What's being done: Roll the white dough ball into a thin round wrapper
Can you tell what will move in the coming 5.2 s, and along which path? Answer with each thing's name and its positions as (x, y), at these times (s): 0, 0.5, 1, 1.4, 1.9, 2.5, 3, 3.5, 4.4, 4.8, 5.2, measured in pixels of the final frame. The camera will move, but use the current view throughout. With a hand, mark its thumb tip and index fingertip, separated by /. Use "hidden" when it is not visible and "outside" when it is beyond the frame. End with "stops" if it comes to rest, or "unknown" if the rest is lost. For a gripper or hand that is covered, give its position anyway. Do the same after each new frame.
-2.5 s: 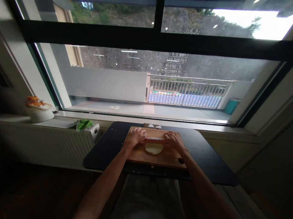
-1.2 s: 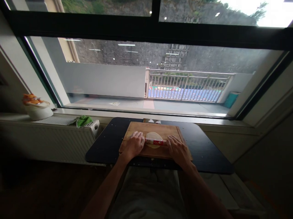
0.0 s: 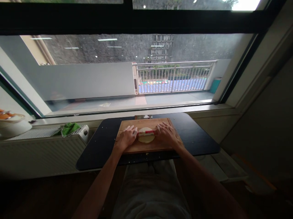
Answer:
left hand: (136, 130)/(137, 129) (136, 132)/(136, 131) (133, 126)/(133, 121) (135, 128)/(134, 126) (134, 135)/(135, 134) (136, 127)/(136, 125) (136, 129)/(138, 126) (136, 131)/(138, 127) (136, 128)/(139, 123) (139, 135)/(141, 128) (139, 126)/(139, 123)
right hand: (158, 129)/(156, 129) (158, 130)/(155, 129) (155, 123)/(154, 117) (157, 128)/(155, 129) (157, 133)/(157, 136) (156, 129)/(152, 125) (155, 128)/(153, 126) (154, 130)/(153, 128) (154, 129)/(152, 124) (152, 135)/(153, 125) (156, 127)/(152, 122)

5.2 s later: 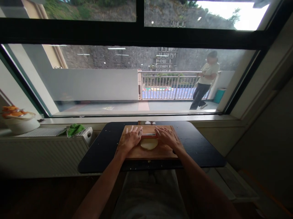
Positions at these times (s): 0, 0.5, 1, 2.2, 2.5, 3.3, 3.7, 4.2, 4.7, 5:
wooden rolling pin with red label: (149, 136) (149, 135) (149, 142) (149, 134) (149, 132) (149, 141) (150, 144) (149, 139) (149, 134) (149, 132)
left hand: (142, 132)/(142, 129) (141, 131)/(141, 131) (141, 141)/(141, 138) (142, 136)/(143, 130) (142, 135)/(144, 129) (142, 145)/(144, 138) (143, 147)/(144, 141) (144, 141)/(144, 135) (145, 137)/(144, 132) (145, 134)/(145, 130)
right hand: (159, 134)/(154, 129) (158, 131)/(156, 127) (158, 142)/(158, 140) (157, 136)/(152, 134) (155, 132)/(154, 132) (157, 144)/(155, 136) (157, 145)/(155, 139) (156, 140)/(154, 135) (156, 135)/(154, 133) (156, 133)/(154, 131)

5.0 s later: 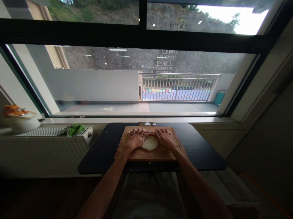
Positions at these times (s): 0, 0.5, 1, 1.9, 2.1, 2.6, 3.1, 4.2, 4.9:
wooden rolling pin with red label: (150, 133) (150, 138) (151, 145) (150, 135) (149, 134) (150, 140) (150, 139) (150, 136) (150, 143)
left hand: (146, 135)/(145, 131) (145, 140)/(145, 135) (145, 147)/(146, 141) (146, 137)/(145, 132) (146, 136)/(145, 131) (147, 145)/(145, 137) (145, 142)/(145, 135) (144, 139)/(144, 134) (143, 145)/(143, 139)
right hand: (156, 135)/(154, 132) (158, 140)/(156, 136) (158, 149)/(157, 142) (156, 136)/(155, 132) (156, 135)/(155, 132) (157, 144)/(156, 137) (157, 142)/(155, 136) (159, 140)/(155, 135) (160, 144)/(158, 140)

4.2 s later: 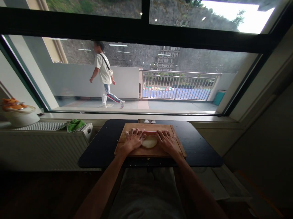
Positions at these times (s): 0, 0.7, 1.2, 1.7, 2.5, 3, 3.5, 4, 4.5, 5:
wooden rolling pin with red label: (150, 133) (150, 139) (149, 133) (149, 133) (149, 136) (149, 130) (149, 131) (150, 138) (149, 145) (150, 148)
left hand: (144, 136)/(144, 131) (143, 142)/(143, 136) (144, 135)/(143, 130) (145, 136)/(142, 131) (142, 138)/(141, 134) (143, 131)/(143, 130) (142, 132)/(142, 129) (142, 139)/(142, 135) (142, 146)/(141, 141) (144, 150)/(141, 143)
right hand: (158, 137)/(155, 132) (160, 141)/(157, 137) (157, 133)/(155, 130) (157, 133)/(156, 132) (157, 139)/(156, 133) (155, 133)/(154, 130) (156, 133)/(155, 130) (158, 140)/(156, 135) (158, 149)/(156, 142) (158, 152)/(155, 145)

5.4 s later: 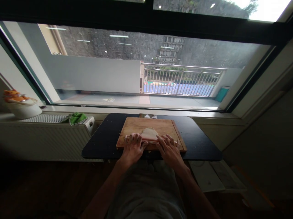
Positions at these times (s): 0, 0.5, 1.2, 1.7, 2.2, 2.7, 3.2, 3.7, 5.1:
wooden rolling pin with red label: (151, 141) (151, 139) (151, 129) (150, 127) (150, 131) (149, 140) (150, 140) (150, 133) (149, 128)
left hand: (145, 142)/(143, 137) (146, 139)/(144, 135) (147, 130)/(145, 128) (147, 126)/(145, 123) (144, 133)/(143, 129) (143, 141)/(141, 136) (144, 141)/(142, 134) (145, 135)/(143, 130) (144, 131)/(143, 125)
right hand: (158, 144)/(156, 136) (158, 139)/(156, 132) (157, 130)/(155, 126) (156, 127)/(155, 124) (157, 135)/(157, 129) (156, 145)/(155, 136) (156, 143)/(154, 133) (155, 136)/(154, 128) (153, 132)/(154, 125)

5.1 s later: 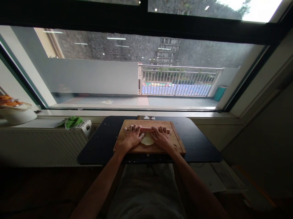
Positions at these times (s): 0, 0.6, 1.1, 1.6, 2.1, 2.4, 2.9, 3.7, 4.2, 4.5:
wooden rolling pin with red label: (147, 130) (147, 139) (147, 142) (147, 139) (147, 133) (147, 131) (147, 141) (148, 130) (147, 140) (146, 140)
left hand: (142, 133)/(141, 127) (141, 143)/(140, 135) (142, 145)/(140, 139) (142, 140)/(141, 136) (143, 135)/(141, 131) (143, 132)/(140, 129) (140, 141)/(138, 138) (142, 131)/(140, 129) (139, 140)/(139, 136) (139, 141)/(138, 138)
right hand: (151, 134)/(152, 127) (155, 143)/(151, 135) (158, 147)/(151, 137) (157, 141)/(151, 135) (155, 133)/(151, 130) (155, 130)/(152, 129) (156, 140)/(154, 138) (154, 128)/(153, 130) (154, 141)/(154, 136) (155, 141)/(154, 135)

